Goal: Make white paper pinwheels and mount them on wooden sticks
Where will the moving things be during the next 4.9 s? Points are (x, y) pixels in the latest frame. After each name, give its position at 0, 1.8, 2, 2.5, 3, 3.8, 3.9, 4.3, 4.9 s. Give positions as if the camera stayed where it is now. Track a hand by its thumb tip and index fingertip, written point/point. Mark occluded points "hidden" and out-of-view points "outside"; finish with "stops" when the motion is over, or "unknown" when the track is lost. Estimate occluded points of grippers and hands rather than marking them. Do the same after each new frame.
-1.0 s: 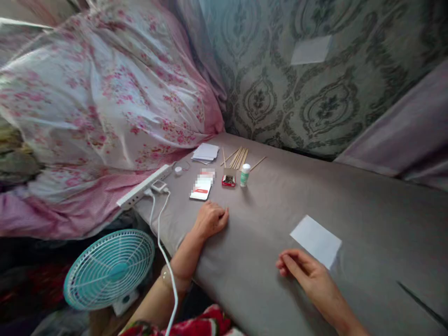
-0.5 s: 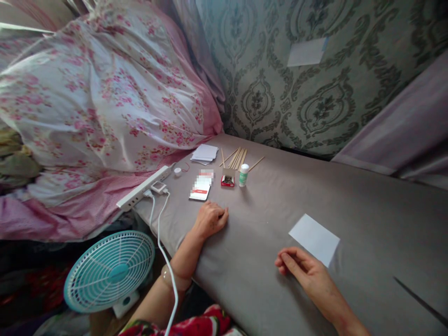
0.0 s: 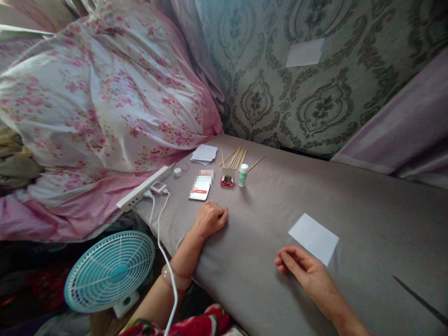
white square paper sheet: (314, 239) (319, 234) (320, 232) (323, 202) (333, 205) (333, 204) (334, 204) (339, 206) (331, 204)
scissors with pale green handles: (435, 315) outside outside outside (366, 231) (356, 246) (357, 246) (359, 236) (369, 232)
left hand: (228, 209)/(220, 222) (306, 232)/(297, 223) (304, 229)/(299, 230) (311, 205)/(300, 203) (316, 206)/(306, 203) (323, 213)/(305, 204) (324, 213)/(305, 205) (327, 216)/(310, 208) (318, 211)/(300, 208)
right hand: (282, 253)/(278, 258) outside outside outside/(430, 242) (341, 228)/(341, 234) (358, 256)/(361, 255) (359, 257)/(362, 255) (351, 242)/(353, 249) (342, 234)/(349, 237)

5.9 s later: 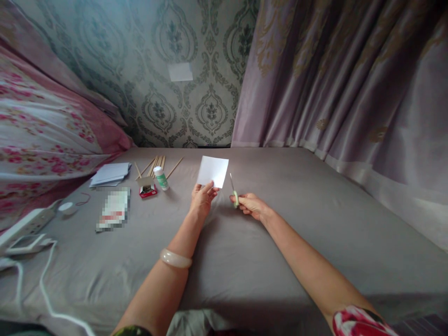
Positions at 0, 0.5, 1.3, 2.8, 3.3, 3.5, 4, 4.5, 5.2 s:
scissors with pale green handles: (234, 192) (237, 195) (232, 198) stops
left hand: (216, 181)/(207, 183) (215, 181)/(205, 186) (218, 178)/(213, 182) (220, 184)/(220, 186) stops
right hand: (227, 200)/(237, 202) (232, 194)/(233, 209) (226, 201)/(236, 212) (226, 205)/(237, 215) (225, 206)/(237, 214) stops

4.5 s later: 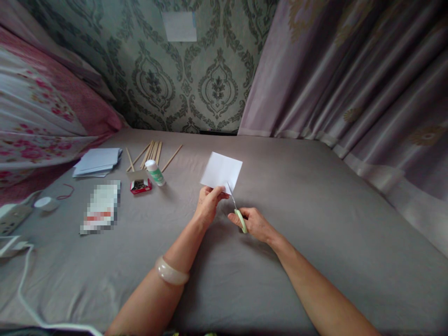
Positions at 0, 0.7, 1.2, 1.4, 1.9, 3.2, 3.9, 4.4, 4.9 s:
white square paper sheet: (222, 173) (222, 172) (229, 177) (229, 176) (229, 176) (230, 178) (230, 180) (231, 180) (236, 188)
scissors with pale green handles: (236, 208) (236, 208) (239, 207) (238, 206) (238, 206) (239, 206) (238, 207) (239, 210) (259, 199)
left hand: (226, 188)/(220, 191) (227, 188)/(223, 190) (233, 193)/(232, 194) (232, 193)/(230, 194) (232, 192)/(228, 194) (234, 191)/(224, 195) (231, 187)/(225, 190) (231, 189)/(223, 188) unknown
right hand: (228, 217)/(240, 226) (227, 217)/(240, 226) (230, 214)/(241, 223) (230, 214)/(241, 223) (229, 213)/(241, 223) (230, 213)/(241, 223) (229, 217)/(240, 225) (229, 220)/(240, 228) (247, 202)/(251, 209)

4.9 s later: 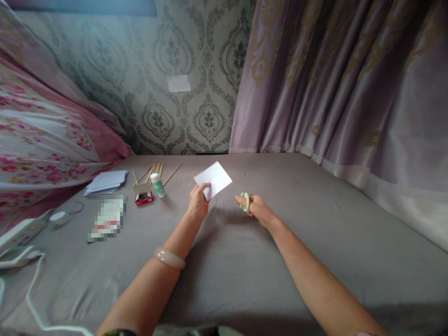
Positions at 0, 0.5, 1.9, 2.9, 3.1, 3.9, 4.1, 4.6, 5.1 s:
white square paper sheet: (226, 189) (231, 195) (215, 175) (215, 177) (216, 177) (215, 177) (215, 176) (217, 177) (223, 180)
scissors with pale green handles: (246, 196) (253, 190) (230, 207) (231, 207) (231, 206) (230, 207) (230, 207) (231, 207) (233, 203)
right hand: (235, 198)/(241, 206) (240, 196)/(249, 201) (222, 214)/(236, 222) (223, 212)/(235, 224) (223, 212)/(235, 223) (221, 214)/(237, 221) (222, 214)/(236, 221) (222, 214)/(236, 222) (223, 210)/(235, 220)

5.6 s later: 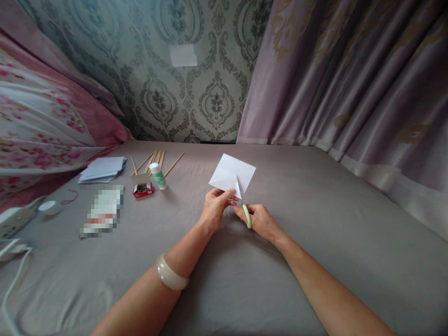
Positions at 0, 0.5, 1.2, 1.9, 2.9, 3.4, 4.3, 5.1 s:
white square paper sheet: (232, 175) (233, 176) (227, 174) (243, 189) (225, 170) stops
scissors with pale green handles: (243, 203) (243, 203) (262, 192) (268, 189) (249, 198) (240, 209) stops
left hand: (237, 192)/(232, 193) (237, 191)/(231, 193) (223, 188)/(222, 184) (232, 191)/(231, 191) (228, 186)/(223, 189) stops
right hand: (233, 210)/(244, 221) (232, 210)/(244, 221) (249, 192)/(250, 206) (253, 194)/(263, 202) (241, 200)/(247, 215) (230, 216)/(245, 228) stops

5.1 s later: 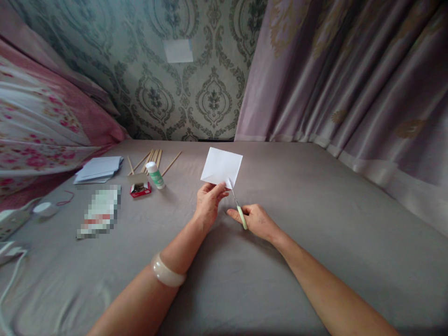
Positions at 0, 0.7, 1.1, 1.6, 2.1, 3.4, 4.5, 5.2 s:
white square paper sheet: (222, 167) (232, 173) (231, 172) (232, 172) (221, 171) (230, 183) (236, 165) (215, 157)
scissors with pale green handles: (238, 205) (241, 202) (241, 201) (241, 201) (241, 204) (258, 184) (268, 177) (227, 203)
left hand: (227, 183)/(222, 185) (236, 190)/(231, 190) (235, 190)/(231, 189) (235, 189)/(230, 190) (223, 183)/(218, 185) (220, 181)/(219, 181) (235, 178)/(231, 183) (217, 171)/(213, 178)
right hand: (228, 213)/(243, 224) (229, 209)/(243, 220) (230, 209)/(245, 220) (231, 208)/(244, 219) (230, 209)/(241, 222) (244, 189)/(252, 195) (253, 175)/(257, 186) (217, 206)/(230, 220)

